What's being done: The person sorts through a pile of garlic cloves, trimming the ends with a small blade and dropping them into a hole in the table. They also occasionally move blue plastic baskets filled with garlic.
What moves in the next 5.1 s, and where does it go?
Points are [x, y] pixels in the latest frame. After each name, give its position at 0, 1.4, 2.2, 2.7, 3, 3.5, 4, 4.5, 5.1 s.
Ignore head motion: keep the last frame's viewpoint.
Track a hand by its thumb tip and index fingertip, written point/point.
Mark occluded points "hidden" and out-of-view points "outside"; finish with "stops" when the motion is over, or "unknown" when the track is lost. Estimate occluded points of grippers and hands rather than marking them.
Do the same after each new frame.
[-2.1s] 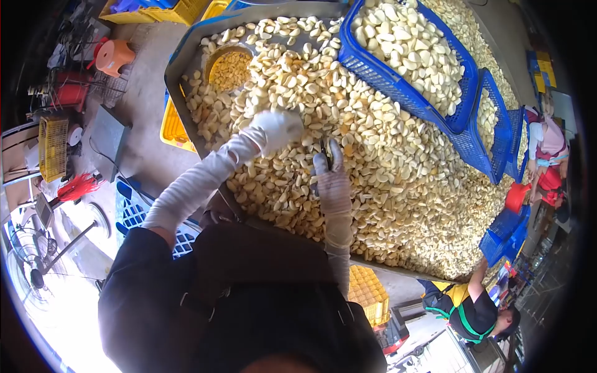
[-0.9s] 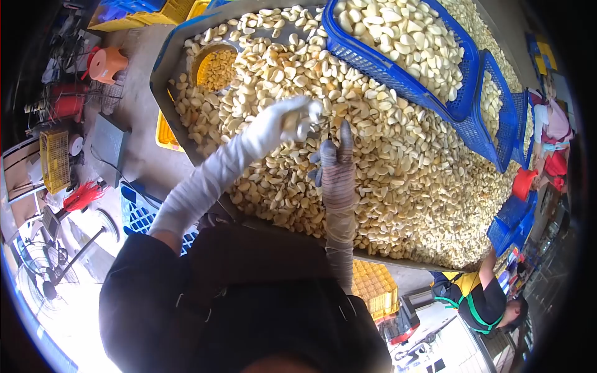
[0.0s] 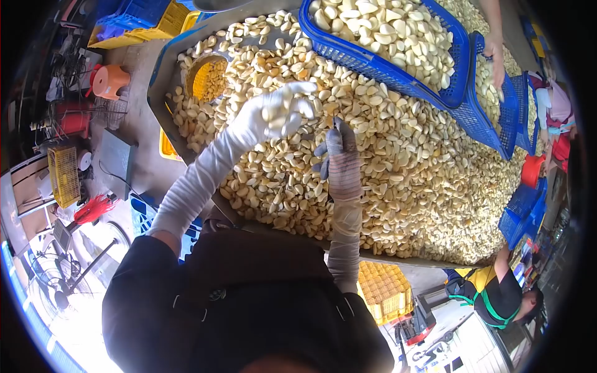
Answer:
small black-handled knife: [335, 128] [310, 150] [382, 205] [331, 207] [277, 186] [230, 190] [182, 141] [218, 175] [248, 163]
handful of garlic cloves: [280, 111] [291, 140] [469, 88] hidden hidden hidden hidden hidden hidden
handful of garlic cloves: hidden hidden hidden hidden hidden [169, 93] [184, 124] [178, 145] [231, 152]
left hand: [293, 108]/[310, 99] [298, 121]/[305, 126] [478, 90]/[469, 95] [267, 173]/[263, 171] [231, 107]/[223, 98] [174, 101]/[179, 91] [182, 131]/[192, 125] [183, 129]/[194, 140] [239, 140]/[251, 144]
right hand: [330, 129]/[334, 117] [304, 160]/[314, 132] [409, 185]/[397, 162] [340, 176]/[332, 161] [280, 152]/[281, 140] [234, 159]/[247, 147] [173, 154]/[189, 130] [214, 163]/[230, 145] [236, 171]/[260, 153]

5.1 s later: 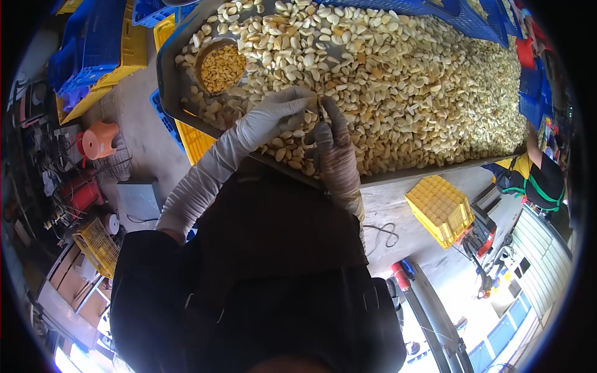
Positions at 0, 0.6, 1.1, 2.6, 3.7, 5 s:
small black-handled knife: [324, 115] [345, 135] [334, 98] [320, 108] [309, 130] [365, 128]
handful of garlic cloves: [300, 112] [293, 101] [313, 84] [302, 102] hidden hidden
left hand: [307, 95]/[315, 97] [301, 86]/[308, 88] [312, 75]/[314, 76] [303, 100]/[307, 97] [266, 112]/[271, 96] [320, 95]/[325, 82]
right hand: [320, 125]/[328, 102] [351, 130]/[355, 114] [332, 108]/[342, 86] [317, 117]/[319, 95] [302, 151]/[306, 121] [363, 138]/[364, 115]

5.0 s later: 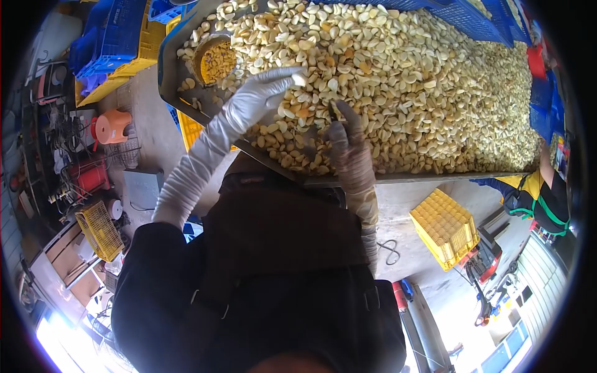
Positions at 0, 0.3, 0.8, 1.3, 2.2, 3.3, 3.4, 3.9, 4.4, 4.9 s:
small black-handled knife: [338, 115] [311, 107] [337, 105] [330, 113] [331, 121] [324, 124] [321, 118] [272, 104] [323, 99] [353, 120]
peeled garlic clove: [298, 80] [298, 99] hidden hidden hidden hidden hidden hidden hidden hidden
handful of garlic cloves: hidden hidden hidden [270, 120] hidden [229, 110] [228, 102] [252, 94] [298, 24] hidden
left hand: [290, 81]/[300, 70] [293, 104]/[298, 93] [287, 113]/[279, 105] [285, 124]/[276, 115] [273, 130]/[269, 121] [231, 94]/[243, 95] [238, 98]/[245, 92] [263, 100]/[267, 96] [302, 5]/[318, 9] outside
right hand: [333, 124]/[340, 104] [311, 113]/[311, 94] [336, 116]/[346, 101] [327, 122]/[331, 107] [330, 123]/[331, 110] [312, 137]/[314, 122] [312, 130]/[314, 116] [271, 109]/[278, 88] [313, 102]/[326, 88] [347, 121]/[353, 108]

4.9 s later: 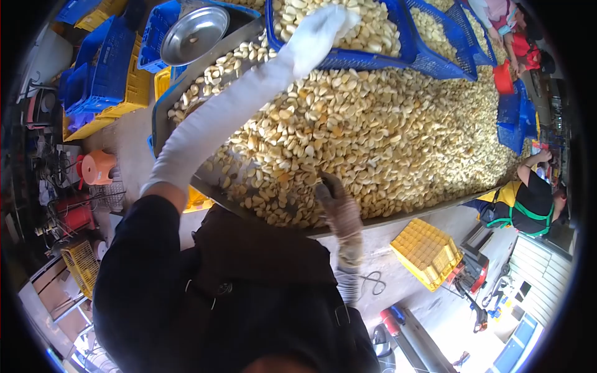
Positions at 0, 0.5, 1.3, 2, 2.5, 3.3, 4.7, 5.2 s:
small black-handled knife: [327, 185] [316, 209] [316, 207] [304, 196] [269, 193] [259, 156] [272, 152] [258, 174]
handful of garlic cloves: hidden hidden hidden [248, 178] [256, 183] [214, 100] hidden hidden
handful of garlic cloves: hidden hidden hidden hidden hidden hidden [249, 142] [245, 158]
left hand: [350, 22]/[359, 26] [261, 191]/[270, 190] [257, 182]/[258, 174] [255, 183]/[248, 181] [256, 183]/[261, 179] [233, 117]/[227, 96] [254, 148]/[251, 140] [252, 162]/[250, 154]
right hand: [322, 187]/[327, 173] [308, 221]/[307, 205] [303, 216]/[304, 198] [297, 203]/[306, 188] [268, 202]/[271, 185] [252, 162]/[270, 140] [268, 166]/[273, 142] [253, 181]/[261, 155]

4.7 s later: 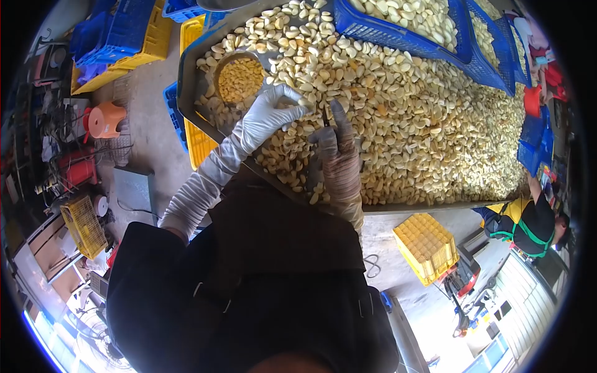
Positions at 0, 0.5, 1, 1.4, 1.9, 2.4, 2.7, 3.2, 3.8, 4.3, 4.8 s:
small black-handled knife: [326, 119] [309, 141] [328, 139] [340, 141] [326, 142] [361, 177] [364, 155] [390, 152] [411, 152] [397, 153] [415, 168]
handful of garlic cloves: [298, 104] [292, 121] [289, 131] [300, 101] [305, 123] [307, 149] [336, 149] [379, 150] [384, 148] [389, 147] [399, 159]
left hand: [304, 111]/[301, 102] [300, 126]/[299, 118] [306, 137]/[302, 131] [317, 102]/[316, 99] [315, 134]/[320, 119] [320, 138]/[322, 138] [350, 109]/[342, 100] [375, 159]/[381, 154] [367, 108]/[359, 99] [397, 149]/[396, 133] [404, 169]/[401, 154]
right hand: [320, 134]/[330, 109] [303, 148]/[315, 121] [315, 149]/[327, 125] [333, 145]/[341, 128] [320, 155]/[330, 122] [373, 172]/[359, 148] [364, 165]/[364, 149] [384, 166]/[392, 144] [408, 164]/[408, 146] [396, 166]/[394, 141] [411, 172]/[406, 154]

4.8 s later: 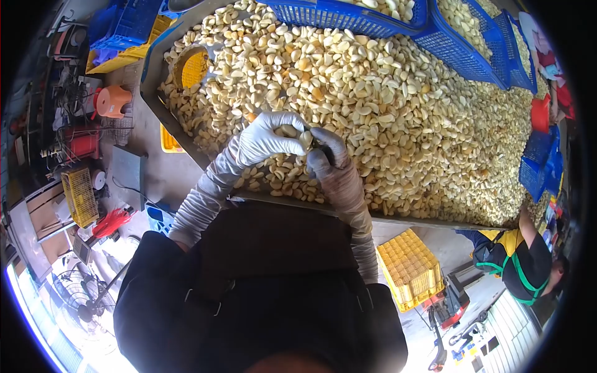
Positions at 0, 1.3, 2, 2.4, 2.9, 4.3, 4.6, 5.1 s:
small black-handled knife: [322, 149] [293, 155] [257, 136] [195, 108] [228, 115] [223, 120] [233, 108] [227, 111]
handful of garlic cloves: hidden hidden hidden [181, 97] [165, 100] [188, 112] [195, 106] [209, 96]
left hand: [304, 148]/[307, 133] [230, 138]/[231, 131] [197, 91]/[201, 82] [180, 97]/[187, 96] [170, 90]/[176, 94] [194, 91]/[205, 98] [241, 78]/[240, 71] [215, 108]/[217, 98]
right hand: [311, 152]/[313, 133] [280, 159]/[292, 142] [245, 142]/[259, 127] [189, 120]/[200, 98] [218, 127]/[230, 112] [210, 123]/[222, 110] [227, 118]/[235, 109] [223, 117]/[230, 100]

